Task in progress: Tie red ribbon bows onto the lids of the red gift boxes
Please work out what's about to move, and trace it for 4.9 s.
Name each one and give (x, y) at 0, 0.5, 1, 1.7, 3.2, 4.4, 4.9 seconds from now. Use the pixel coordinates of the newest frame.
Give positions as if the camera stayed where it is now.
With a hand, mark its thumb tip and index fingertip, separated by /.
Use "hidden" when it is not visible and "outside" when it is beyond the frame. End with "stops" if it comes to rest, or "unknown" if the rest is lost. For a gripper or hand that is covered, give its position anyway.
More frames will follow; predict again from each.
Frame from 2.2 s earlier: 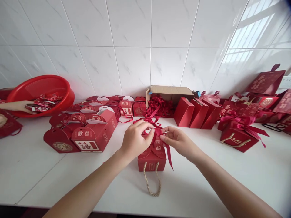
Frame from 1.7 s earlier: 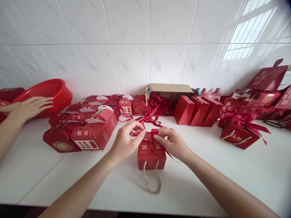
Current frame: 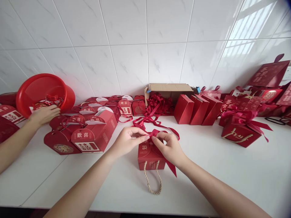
red gift box with gold rope handles: (151, 156) (150, 156) (151, 156) (150, 159) (152, 165) stops
red satin bow ribbon: (153, 136) (150, 137) (149, 140) (152, 138) (151, 150) (152, 154) (152, 153)
left hand: (150, 137)/(149, 138) (150, 141)/(149, 140) (147, 140)/(148, 141) (149, 144)/(148, 140) (147, 149)/(151, 149) (148, 147)/(145, 148) (147, 139)/(149, 147)
right hand: (152, 137)/(155, 148) (153, 137)/(156, 137) (150, 143)/(150, 142) (149, 140)/(149, 148) (154, 143)/(155, 141) (159, 152)/(147, 159) (161, 149)/(148, 159)

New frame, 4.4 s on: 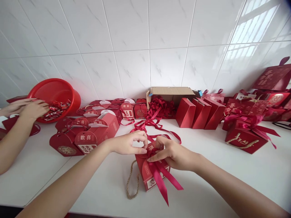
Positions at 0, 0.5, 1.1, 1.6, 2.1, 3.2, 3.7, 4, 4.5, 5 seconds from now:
red satin bow ribbon: (153, 158) (153, 157) (153, 157) (154, 152) (154, 152) (154, 151) (155, 150) (155, 150) (154, 149) (152, 151)
left hand: (148, 151)/(146, 151) (148, 142)/(150, 151) (154, 147)/(145, 150) (154, 148)/(147, 151) (154, 148)/(143, 151) (154, 146)/(147, 151) (155, 146)/(142, 151) (154, 148)/(141, 151) (153, 147)/(138, 149) (155, 152)/(151, 150)
right hand: (160, 156)/(147, 163) (162, 154)/(148, 163) (163, 153)/(150, 165) (158, 147)/(162, 145) (157, 145)/(164, 143) (157, 145)/(163, 142) (157, 145)/(166, 140) (157, 145)/(168, 140) (159, 141)/(171, 137) (163, 142)/(166, 139)

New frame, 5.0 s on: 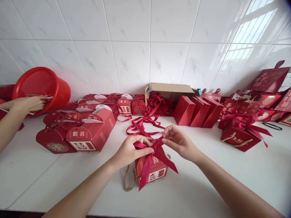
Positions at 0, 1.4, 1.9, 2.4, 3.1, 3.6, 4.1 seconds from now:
red satin bow ribbon: (151, 149) (145, 153) (146, 151) (150, 150) stops
left hand: (154, 150)/(150, 148) (143, 140)/(138, 146) (138, 144)/(139, 148) (138, 138)/(145, 130) (140, 133)/(144, 132) (140, 134)/(144, 133) (139, 136)/(142, 132)
right hand: (164, 140)/(166, 137) (147, 152)/(148, 154) (149, 152)/(150, 154) (165, 126)/(163, 120) (193, 113)/(205, 113) (190, 114)/(200, 111) (192, 114)/(198, 113)

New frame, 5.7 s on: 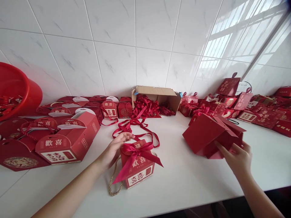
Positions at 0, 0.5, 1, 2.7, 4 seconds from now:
red gift box with gold rope handles: (137, 165) (137, 165) (137, 165) (137, 165) (164, 167)
red satin bow ribbon: (137, 152) (137, 152) (137, 152) (137, 152) (168, 153)
bunch of plain red gift boxes: (214, 137) (227, 137) (260, 137) stops
left hand: (128, 138)/(131, 135) (129, 138)/(131, 135) (130, 139)/(129, 134) (130, 140)/(132, 138) (139, 152)/(139, 154)

